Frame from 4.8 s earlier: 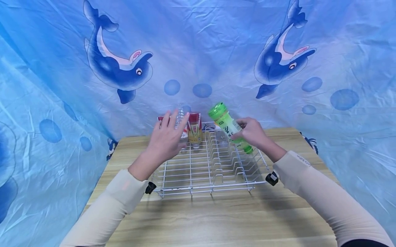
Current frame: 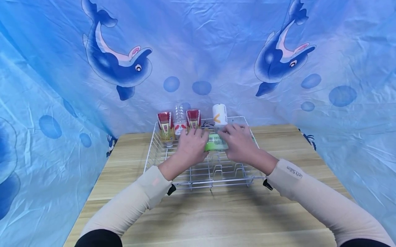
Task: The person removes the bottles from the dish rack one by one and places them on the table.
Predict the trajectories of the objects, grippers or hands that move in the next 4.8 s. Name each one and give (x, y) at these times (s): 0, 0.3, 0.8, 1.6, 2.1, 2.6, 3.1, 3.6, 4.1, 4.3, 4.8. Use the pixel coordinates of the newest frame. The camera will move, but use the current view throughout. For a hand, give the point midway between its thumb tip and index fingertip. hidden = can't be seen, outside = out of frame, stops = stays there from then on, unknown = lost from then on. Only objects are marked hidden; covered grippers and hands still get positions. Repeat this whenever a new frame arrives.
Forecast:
green tea plastic bottle: (216, 141) (214, 140) (214, 139) (212, 138) (210, 134) (204, 130) (197, 126) (189, 121) (179, 119) (173, 119) (152, 120)
left hand: (204, 144) (203, 142) (198, 141) (194, 144) (190, 141) (184, 139) (180, 136) (177, 135) (171, 134) (168, 133) (152, 132)
right hand: (221, 140) (219, 139) (222, 138) (225, 137) (234, 140) (240, 150) (247, 152) (250, 154) (251, 157) stops

